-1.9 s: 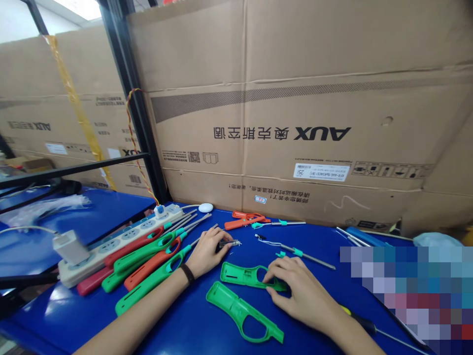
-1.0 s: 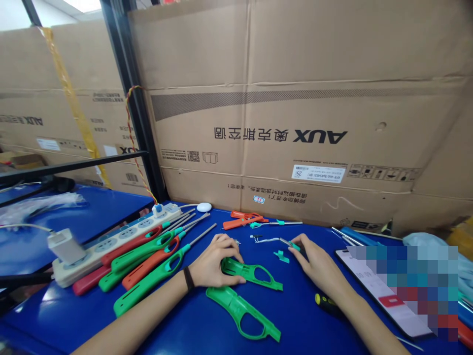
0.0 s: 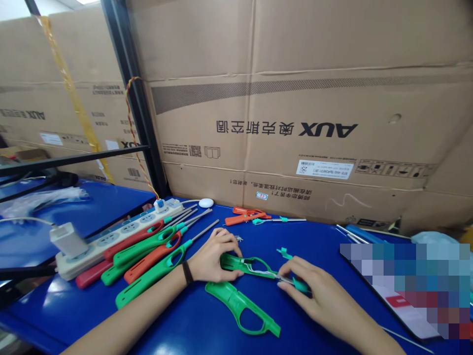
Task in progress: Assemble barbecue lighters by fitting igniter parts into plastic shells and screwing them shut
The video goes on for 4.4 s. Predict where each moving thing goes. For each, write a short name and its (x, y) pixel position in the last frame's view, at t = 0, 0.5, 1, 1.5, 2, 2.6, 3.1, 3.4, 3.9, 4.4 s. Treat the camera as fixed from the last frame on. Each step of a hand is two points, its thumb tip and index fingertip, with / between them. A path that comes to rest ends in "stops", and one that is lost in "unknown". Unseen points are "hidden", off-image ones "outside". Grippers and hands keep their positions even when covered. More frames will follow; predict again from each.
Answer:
left hand: (242, 276)/(243, 261) (242, 278)/(245, 263) (243, 278)/(245, 263) (245, 275)/(252, 262) (246, 275)/(251, 268) (244, 275)/(254, 259) (250, 280)/(257, 276) (250, 281)/(254, 279) (252, 283)/(253, 284) (252, 285)/(252, 285)
right hand: (283, 280)/(281, 282) (280, 275)/(277, 279) (279, 272)/(274, 274) (281, 277)/(277, 281) (282, 279)/(277, 278) (284, 275)/(276, 275) (279, 283)/(275, 283) (279, 279)/(273, 283) (278, 279)/(274, 284) (278, 284)/(272, 287)

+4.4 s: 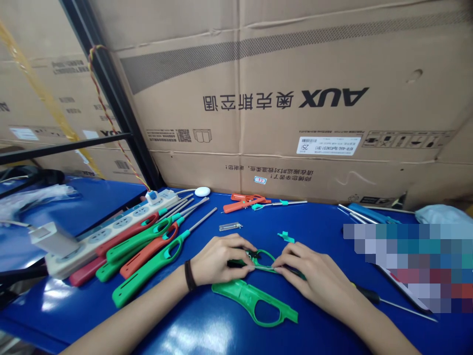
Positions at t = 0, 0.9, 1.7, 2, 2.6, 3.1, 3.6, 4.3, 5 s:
metal nozzle tube with teal collar and wires: (295, 273) (301, 273) (299, 269) (301, 271) (300, 272) (299, 277) (312, 280) stops
small clear gas cartridge: (230, 226) (230, 226) (230, 226) (230, 226) (230, 226) (230, 226) (230, 229) (244, 240) (246, 240)
left hand: (253, 270)/(254, 270) (252, 261)/(255, 261) (252, 261)/(255, 260) (252, 260)/(255, 260) (253, 260)/(255, 260) (253, 258)/(258, 258) (240, 231)/(243, 230) (243, 241)/(249, 235) (242, 240)/(250, 234)
right hand: (280, 268)/(274, 271) (295, 273)/(293, 273) (290, 267)/(284, 268) (294, 269)/(284, 272) (293, 269)/(283, 272) (277, 271)/(270, 261) (263, 255)/(263, 261) (264, 251)/(262, 256) (267, 249)/(262, 253)

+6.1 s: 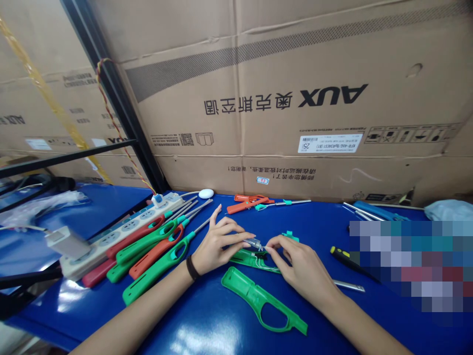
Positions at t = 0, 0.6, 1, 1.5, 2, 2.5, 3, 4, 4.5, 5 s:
green lighter shell half: (256, 261) (256, 261) (256, 261) (256, 261) (256, 261) (258, 264) (258, 264) (258, 264) (258, 267) (259, 270)
metal nozzle tube with teal collar and wires: (317, 278) (317, 278) (317, 278) (317, 278) (317, 278) (320, 280) (322, 281) (328, 281) (338, 296) (315, 283)
small clear gas cartridge: (251, 244) (251, 244) (252, 245) (251, 246) (250, 247) (245, 259) (247, 260) (246, 259) (247, 264) (242, 267)
left hand: (248, 243)/(256, 238) (249, 244)/(257, 239) (249, 245)/(257, 240) (249, 246)/(257, 242) (247, 247)/(255, 241) (248, 265)/(252, 261) (248, 264)/(253, 259) (249, 256)/(249, 252) (249, 255)/(250, 255) (237, 261)/(237, 259)
right hand: (270, 248)/(266, 251) (271, 248)/(267, 253) (271, 250)/(267, 254) (272, 250)/(266, 253) (269, 250)/(265, 253) (271, 252)/(265, 254) (269, 257)/(262, 258) (258, 263)/(256, 265) (262, 272)/(252, 272) (284, 239)/(276, 232)

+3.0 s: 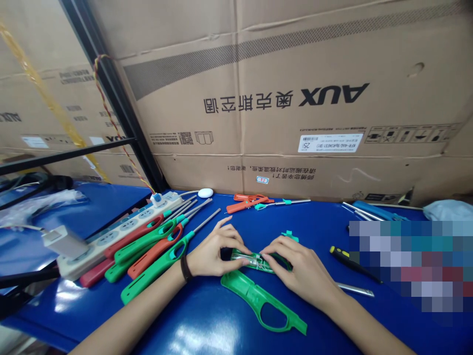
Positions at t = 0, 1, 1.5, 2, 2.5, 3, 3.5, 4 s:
green lighter shell half: (257, 263) (257, 264) (258, 267) (259, 270) (259, 270) (259, 270) (265, 269) (264, 277)
green lighter shell half: (260, 299) (260, 299) (260, 299) (260, 299) (249, 313) (253, 308) (252, 283) (252, 287)
metal nozzle tube with teal collar and wires: (321, 281) (328, 281) (337, 295) (314, 283) (314, 283) (313, 280) (311, 276) (304, 277)
small clear gas cartridge: (246, 259) (245, 259) (246, 263) (241, 266) stops
left hand: (248, 263)/(253, 259) (249, 255)/(248, 252) (249, 254)/(250, 255) (237, 260)/(237, 259) (239, 325)/(238, 327) (241, 321)/(242, 321) (244, 300)/(247, 297) (243, 300)/(258, 265)
right hand: (269, 257)/(262, 258) (257, 263)/(255, 264) (262, 271)/(251, 272) (284, 238)/(276, 232) (294, 247)/(300, 257) (304, 274)/(299, 283) (304, 272)/(289, 276) (303, 276)/(292, 282)

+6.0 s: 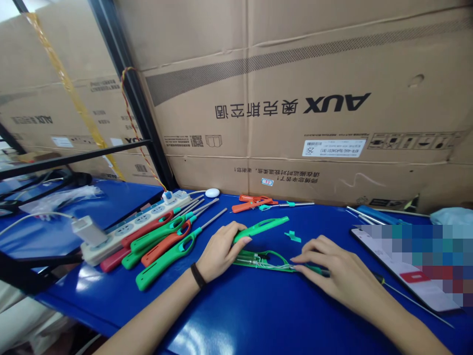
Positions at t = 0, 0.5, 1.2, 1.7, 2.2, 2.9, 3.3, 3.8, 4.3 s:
green lighter shell half: (259, 228) (267, 240) (266, 246) (265, 253) (265, 254) (263, 258) stops
left hand: (250, 239)/(249, 236) (258, 249)/(256, 245) (255, 253)/(253, 245) (256, 257)/(254, 250) (255, 256)/(255, 251) (255, 268)/(254, 253) (249, 269)/(251, 253) stops
right hand: (302, 264)/(295, 264) (301, 281)/(287, 270) (301, 254)/(294, 246) (294, 265)/(289, 262) (292, 268)/(286, 262) (294, 270)/(287, 264) (293, 269)/(286, 264) (293, 266)/(288, 263) (295, 266)/(291, 267)

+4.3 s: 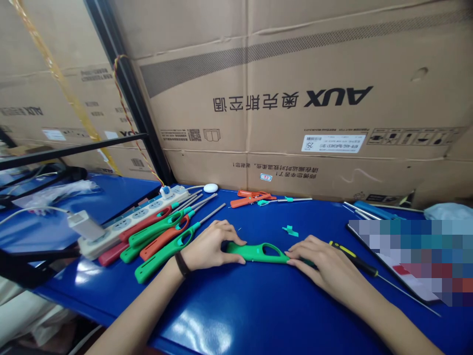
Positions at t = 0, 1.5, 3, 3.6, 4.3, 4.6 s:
green lighter shell half: (259, 257) (267, 258) (276, 262) (263, 249) (268, 260) (265, 251)
green lighter shell half: (259, 252) (266, 254) (275, 254) (263, 242) (269, 253) (264, 246)
metal nozzle tube with teal collar and wires: (308, 263) (316, 262) (318, 266) (307, 254) (301, 262) (302, 253)
left hand: (246, 265)/(247, 248) (260, 267)/(243, 255) (285, 265)/(261, 253) (274, 252)/(253, 242) (281, 262)/(259, 253) (277, 259)/(266, 250)
right hand: (292, 260)/(288, 261) (292, 264)/(284, 253) (296, 261)/(297, 265) (303, 256)/(297, 255) (292, 261)/(284, 263) (298, 256)/(294, 254)

